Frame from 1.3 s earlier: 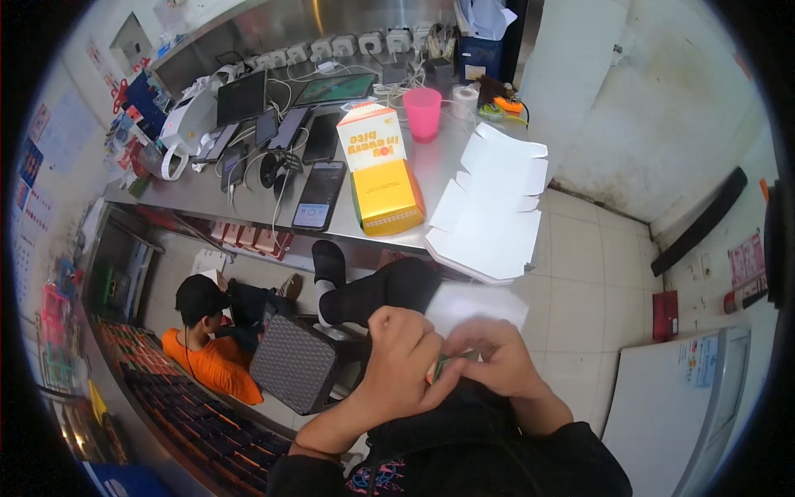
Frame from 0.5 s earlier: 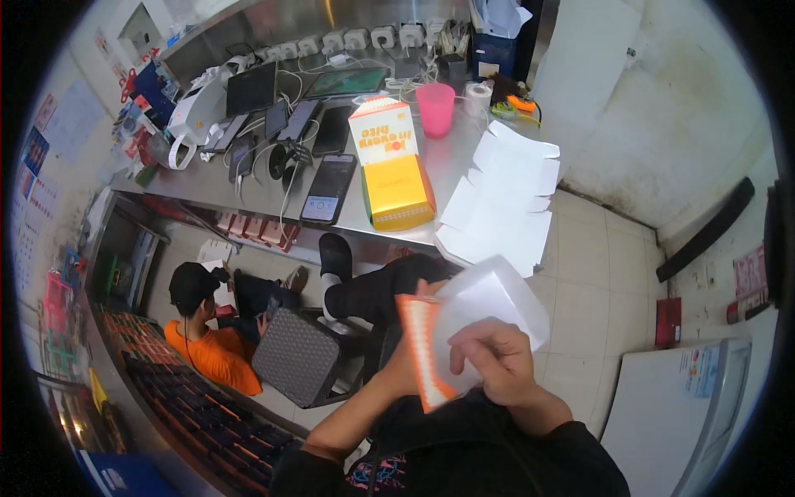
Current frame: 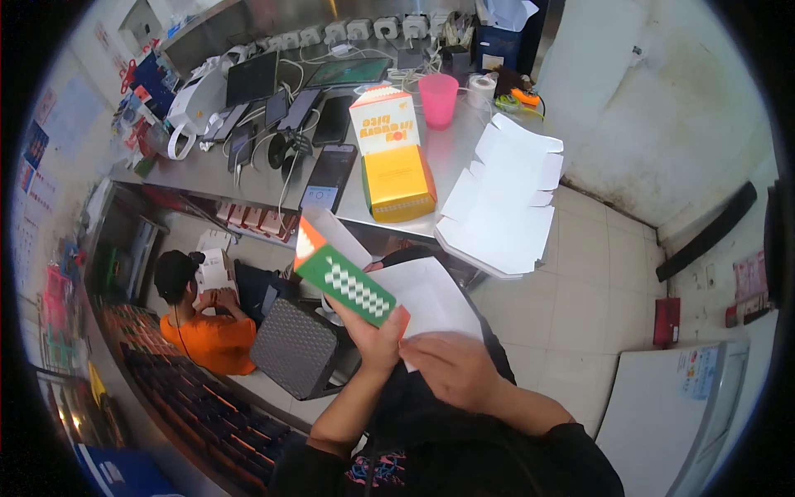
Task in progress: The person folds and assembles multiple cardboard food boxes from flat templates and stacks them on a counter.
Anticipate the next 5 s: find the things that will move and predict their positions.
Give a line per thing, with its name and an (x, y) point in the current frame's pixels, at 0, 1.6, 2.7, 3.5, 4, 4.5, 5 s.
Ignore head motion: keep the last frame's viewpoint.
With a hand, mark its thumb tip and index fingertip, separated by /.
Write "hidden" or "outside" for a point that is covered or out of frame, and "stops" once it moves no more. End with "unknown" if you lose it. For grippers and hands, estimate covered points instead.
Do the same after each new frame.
printed cardboard food box: (395, 296) (376, 284) (396, 311) (359, 277) (401, 321) (452, 335) (391, 155)
left hand: (401, 308)/(341, 267) (353, 285)/(357, 256) (410, 312)/(396, 291) (408, 304)/(399, 291) (314, 297)/(357, 272) (435, 322)/(421, 302) (376, 147)/(362, 134)
right hand: (416, 370)/(406, 354) (454, 318)/(455, 288) (429, 307)/(427, 287) (400, 321)/(390, 290) (465, 303)/(435, 289) (468, 302)/(461, 290) (400, 141)/(409, 115)

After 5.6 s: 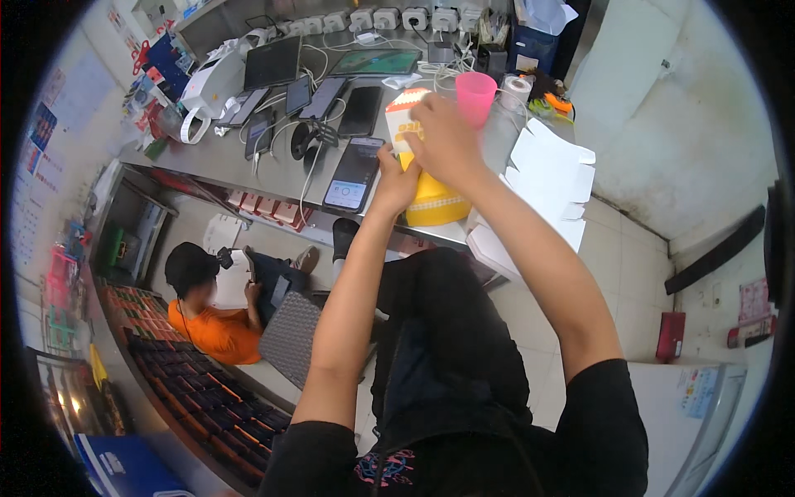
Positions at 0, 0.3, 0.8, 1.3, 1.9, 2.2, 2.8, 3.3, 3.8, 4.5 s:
printed cardboard food box: (425, 174) (428, 164) (431, 151) stops
printed cardboard food box: (547, 186) (547, 186) (543, 209) (549, 238) (581, 289) (579, 287) (579, 320) (570, 309) (555, 298) (553, 322)
left hand: (419, 156)/(384, 146) (416, 157)/(386, 144) (401, 157)/(370, 147) (497, 290)/(483, 249) (487, 289)/(472, 282) (493, 287)/(490, 285) (510, 317)/(508, 313) (518, 315)/(512, 314) (512, 305)/(511, 302) (532, 346)/(520, 337)
right hand: (413, 134)/(427, 112) (421, 143)/(425, 123) (533, 257)/(536, 247) (518, 311)/(507, 291) (519, 317)/(521, 316) (511, 323)/(511, 325) (514, 327)/(520, 323) (531, 330)/(528, 329) (525, 321)/(529, 315) (527, 350)/(521, 320)

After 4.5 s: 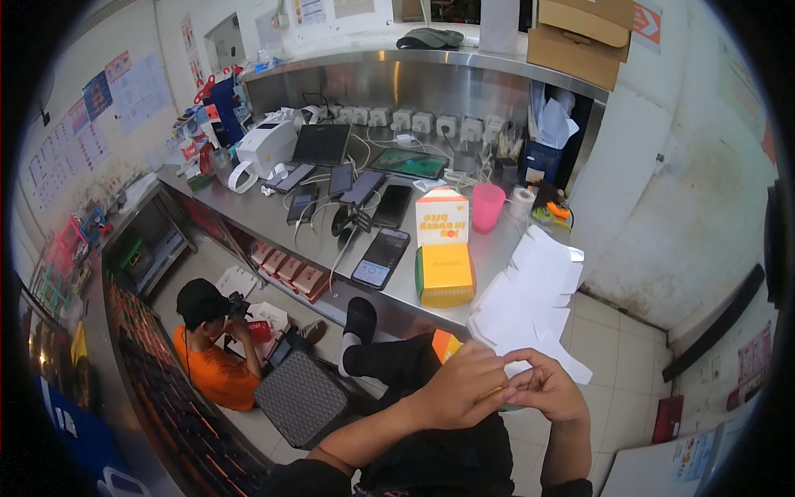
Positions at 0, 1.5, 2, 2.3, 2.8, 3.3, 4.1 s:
printed cardboard food box: (515, 348) (432, 365) (432, 362) (448, 302) (466, 419) (466, 413) (469, 403)
left hand: (510, 394)/(500, 386) (473, 357)/(469, 343) (472, 360)/(469, 337) (470, 360)/(477, 340) (468, 354)/(489, 326) (464, 369)/(477, 351) (477, 374)/(473, 368)
right hand: (507, 400)/(503, 378) (508, 355)/(510, 344) (495, 366)/(496, 354) (478, 388)/(506, 345) (472, 408)/(473, 393) (505, 373)/(497, 370) (490, 373)/(493, 372)

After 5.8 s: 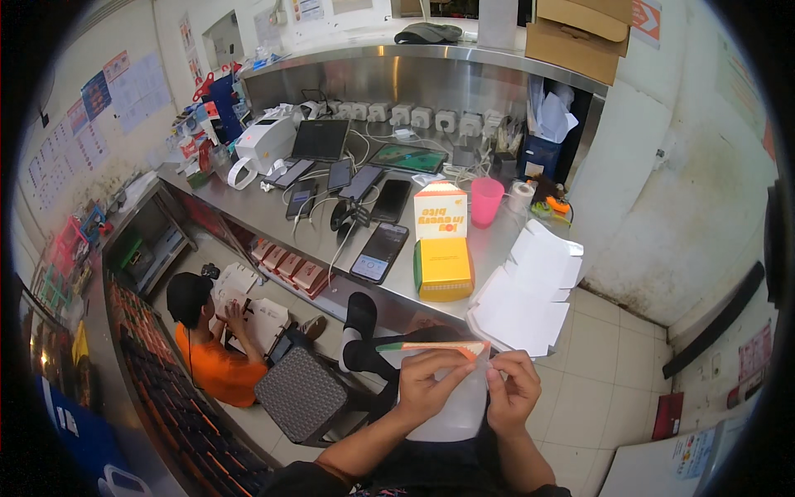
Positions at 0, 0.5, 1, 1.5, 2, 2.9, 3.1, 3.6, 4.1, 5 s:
printed cardboard food box: (447, 383) (435, 341) (448, 357) (443, 358) (475, 364) (483, 370) (482, 365) (478, 400) (452, 343) (445, 343)
left hand: (468, 366)/(469, 360) (465, 364)/(465, 359) (475, 370)/(475, 365) (471, 369)/(470, 366) (431, 353)/(453, 349) (470, 385)/(470, 380) (467, 383)/(472, 377) (471, 382)/(477, 362) (461, 358)/(389, 306) (463, 367)/(426, 306)
right hand: (486, 371)/(489, 366) (480, 370)/(484, 367) (487, 368)/(491, 365) (484, 373)/(486, 365) (481, 375)/(485, 343) (479, 392)/(476, 386) (471, 395)/(471, 387) (480, 389)/(474, 371) (473, 393)/(473, 376) (468, 389)/(471, 385)

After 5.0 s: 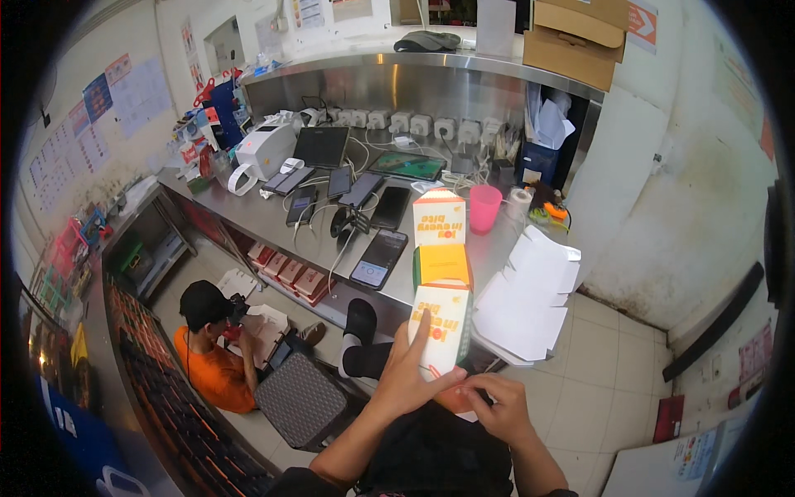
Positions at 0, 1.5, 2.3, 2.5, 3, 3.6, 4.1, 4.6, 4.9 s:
printed cardboard food box: (443, 348) (457, 361) (427, 361) (425, 356) (433, 359) (421, 332) (442, 366) (461, 343) (466, 297)
left hand: (461, 372)/(424, 312) (455, 374)/(452, 331) (456, 366)/(453, 361) (449, 363)/(447, 352) (445, 367)/(444, 361) (454, 367)/(444, 361) (377, 340)/(410, 322) (444, 355)/(446, 341) (428, 336)/(423, 306)
right hand: (466, 393)/(469, 389) (481, 383)/(490, 369) (456, 370)/(468, 345) (467, 368)/(467, 355) (466, 369)/(466, 360) (439, 368)/(450, 338) (490, 378)/(470, 348) (467, 341)/(477, 327) (465, 329)/(471, 312)

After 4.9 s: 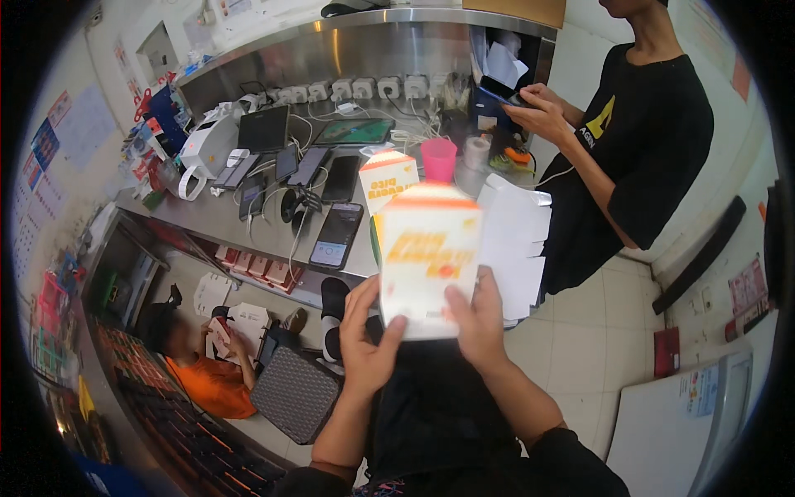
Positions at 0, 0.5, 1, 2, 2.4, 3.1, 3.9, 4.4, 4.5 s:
printed cardboard food box: (429, 267) (452, 335) (395, 214) (395, 221) (396, 213) stops
flat cardboard box template: (512, 245) (512, 245) (512, 245) (512, 245) (492, 251) (440, 280) (470, 291) (463, 290) (456, 292)
left hand: (396, 315)/(384, 284) (432, 340)/(410, 306) (376, 203)/(364, 189) (393, 216)/(367, 208) (381, 219)/(341, 204) (425, 304)/(441, 285) (470, 332)/(460, 329) (476, 336)/(466, 335) (471, 341)/(463, 339)
right hand: (435, 302)/(438, 281) (457, 312)/(451, 295) (398, 205)/(404, 172) (392, 228)/(393, 195) (489, 311)/(485, 276) (451, 359)/(446, 349) (495, 332)/(498, 329) (486, 341)/(492, 324) (476, 349)/(480, 332)

